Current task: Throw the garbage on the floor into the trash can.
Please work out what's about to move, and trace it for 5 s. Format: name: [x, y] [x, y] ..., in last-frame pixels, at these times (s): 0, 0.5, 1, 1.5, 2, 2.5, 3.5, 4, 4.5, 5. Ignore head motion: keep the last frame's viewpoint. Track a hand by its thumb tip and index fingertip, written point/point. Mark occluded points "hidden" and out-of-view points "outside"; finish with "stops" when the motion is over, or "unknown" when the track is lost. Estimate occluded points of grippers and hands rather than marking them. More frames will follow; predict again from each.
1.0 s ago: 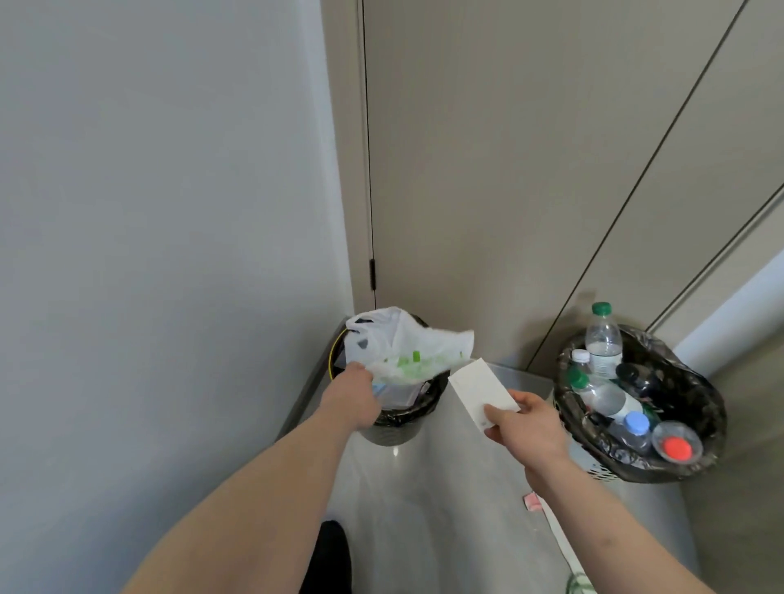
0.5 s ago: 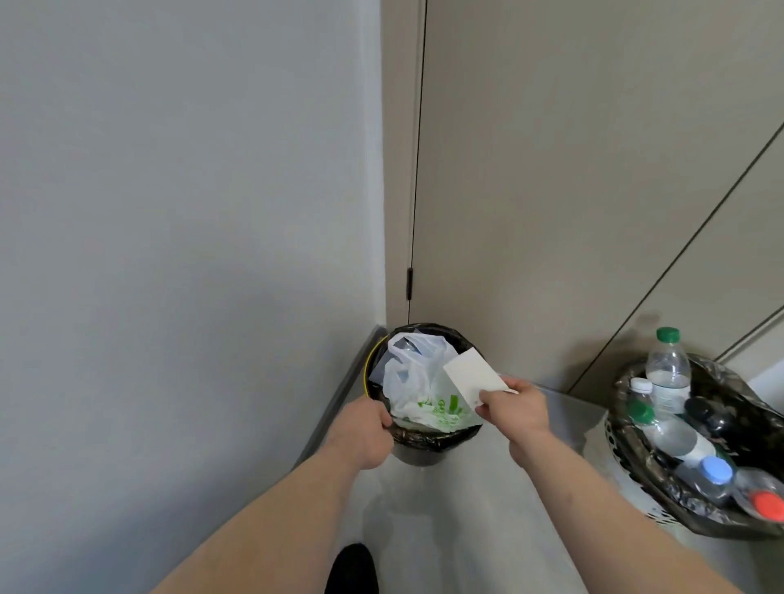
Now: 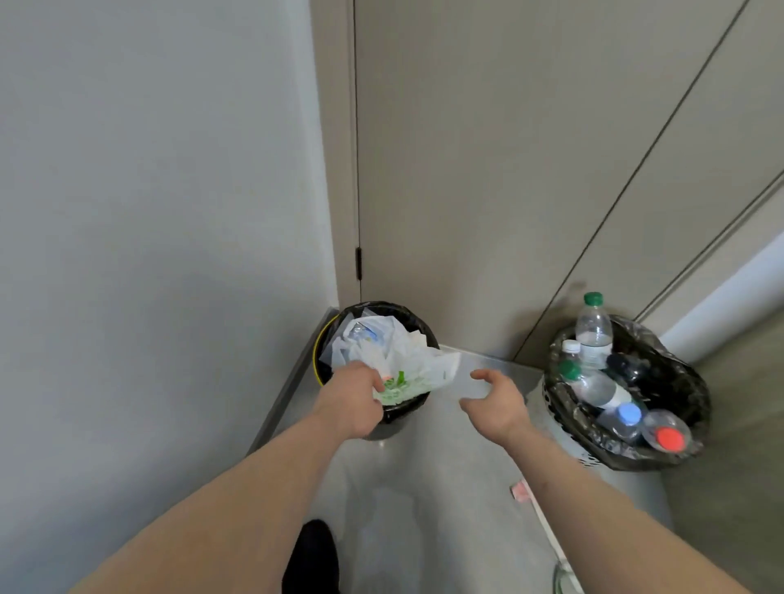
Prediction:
white tissue with green loop band: [551, 545] [551, 545] [551, 545] [596, 588] outside outside [597, 482] [530, 434] [494, 402] [410, 324]
pink paper strips: [521, 491] [521, 491] [521, 491] [521, 491] [521, 491] [566, 528] [508, 462] [415, 327] [333, 357] [334, 360]
left hand: [372, 400]/[383, 387] [498, 514]/[509, 502] [529, 521]/[534, 511] [541, 535]/[549, 512] outside/[574, 563] outside/[583, 572] [522, 467]/[529, 468] [411, 383]/[419, 348] [366, 407]/[365, 383] [340, 406]/[343, 386]
right hand: [465, 402]/[469, 379] outside [584, 577]/[629, 570] outside outside outside [658, 505]/[654, 516] [571, 446]/[565, 457] [518, 406]/[510, 416] [421, 314]/[411, 324]

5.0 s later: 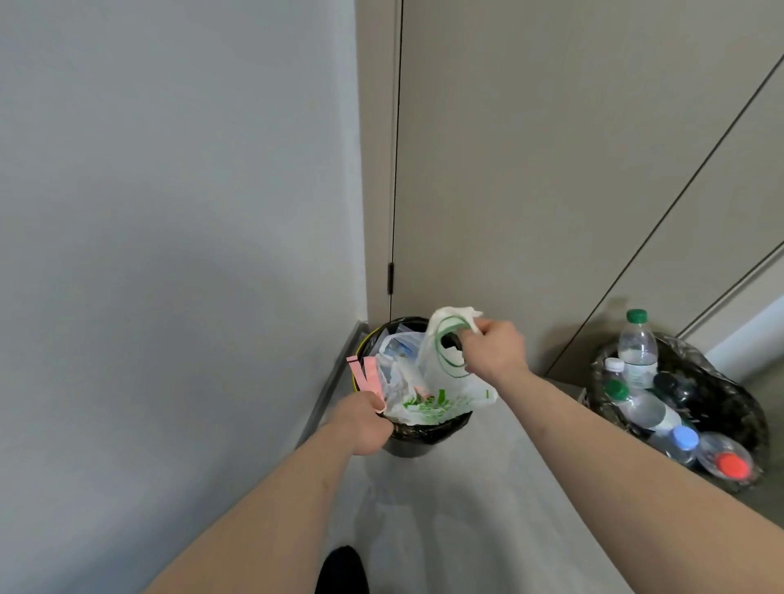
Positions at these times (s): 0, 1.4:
white tissue with green loop band: [446, 340] [420, 371]
pink paper strips: [366, 376] [420, 364]
left hand: [382, 425]/[382, 404] [403, 414]/[375, 394]
right hand: [465, 333]/[455, 344] [606, 459]/[630, 433]

